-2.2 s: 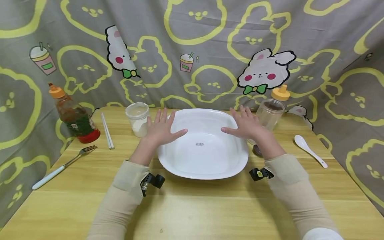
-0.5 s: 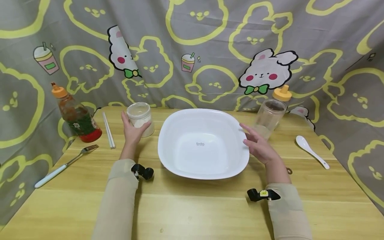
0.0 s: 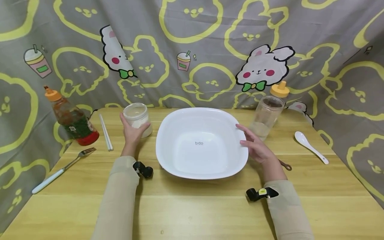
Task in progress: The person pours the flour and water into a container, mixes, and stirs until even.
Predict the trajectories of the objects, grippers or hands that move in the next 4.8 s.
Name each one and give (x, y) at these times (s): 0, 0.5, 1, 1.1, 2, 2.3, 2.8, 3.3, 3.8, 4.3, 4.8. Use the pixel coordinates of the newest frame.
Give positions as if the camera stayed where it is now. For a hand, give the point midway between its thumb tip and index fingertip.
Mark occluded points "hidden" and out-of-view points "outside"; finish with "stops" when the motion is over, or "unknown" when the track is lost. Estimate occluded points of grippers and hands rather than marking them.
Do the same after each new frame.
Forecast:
short clear jar of flour: (138, 120) (138, 120) (139, 113) (139, 112) (157, 105) (163, 108) (166, 110) (170, 110) (172, 111) (177, 115) (180, 118)
left hand: (133, 117) (135, 118) (138, 112) (138, 111) (156, 106) (160, 109) (163, 111) (166, 111) (168, 111) (172, 115) (177, 118)

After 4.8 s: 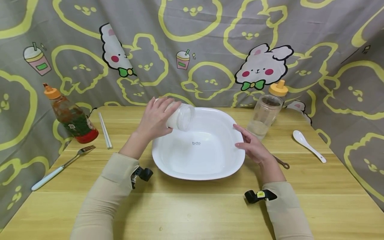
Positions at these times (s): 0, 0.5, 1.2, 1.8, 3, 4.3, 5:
short clear jar of flour: (178, 116) (179, 116) (179, 115) (181, 114) (184, 112) (181, 111) (141, 100)
left hand: (176, 116) (177, 116) (178, 116) (180, 114) (186, 111) (177, 110) (140, 98)

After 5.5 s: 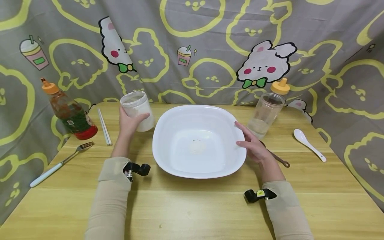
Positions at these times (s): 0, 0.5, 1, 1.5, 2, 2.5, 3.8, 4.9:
left hand: (136, 107) (136, 111) (137, 114) (137, 115) (132, 113) (146, 114) (159, 131) (159, 132)
right hand: (237, 133) (237, 132) (238, 132) (238, 132) (238, 132) (238, 132) (271, 115) (266, 113)

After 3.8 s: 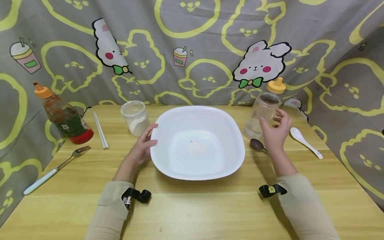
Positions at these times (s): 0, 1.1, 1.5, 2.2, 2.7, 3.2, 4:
tall clear water jar: (262, 116) (260, 115) (254, 110) (242, 110) (242, 115) (241, 117) (239, 116)
right hand: (267, 114) (262, 112) (255, 111) (246, 112) (239, 116) (237, 117) (234, 117)

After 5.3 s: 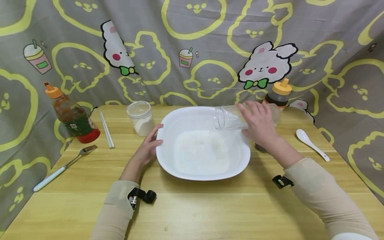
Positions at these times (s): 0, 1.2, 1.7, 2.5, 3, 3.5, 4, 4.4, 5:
tall clear water jar: (247, 117) (244, 118) (245, 117) (253, 108) (277, 108) (271, 116) (266, 117) stops
right hand: (242, 117) (239, 118) (240, 118) (257, 110) (279, 105) (275, 113) (269, 115) (281, 118) (305, 144)

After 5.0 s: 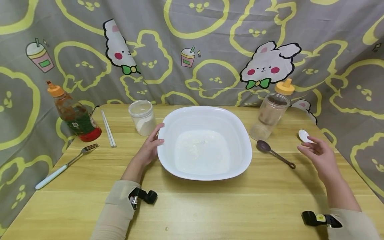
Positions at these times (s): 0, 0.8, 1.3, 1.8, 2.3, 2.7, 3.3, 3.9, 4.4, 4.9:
brown long-handled spoon: (274, 153) (274, 153) (273, 152) (273, 152) (274, 151) (276, 151) (278, 145) (243, 124) (214, 124) (208, 129)
right hand: (307, 144) (296, 163) (291, 163) (290, 163) (290, 162) (290, 160) (299, 155) (265, 130) (228, 125) (219, 127)

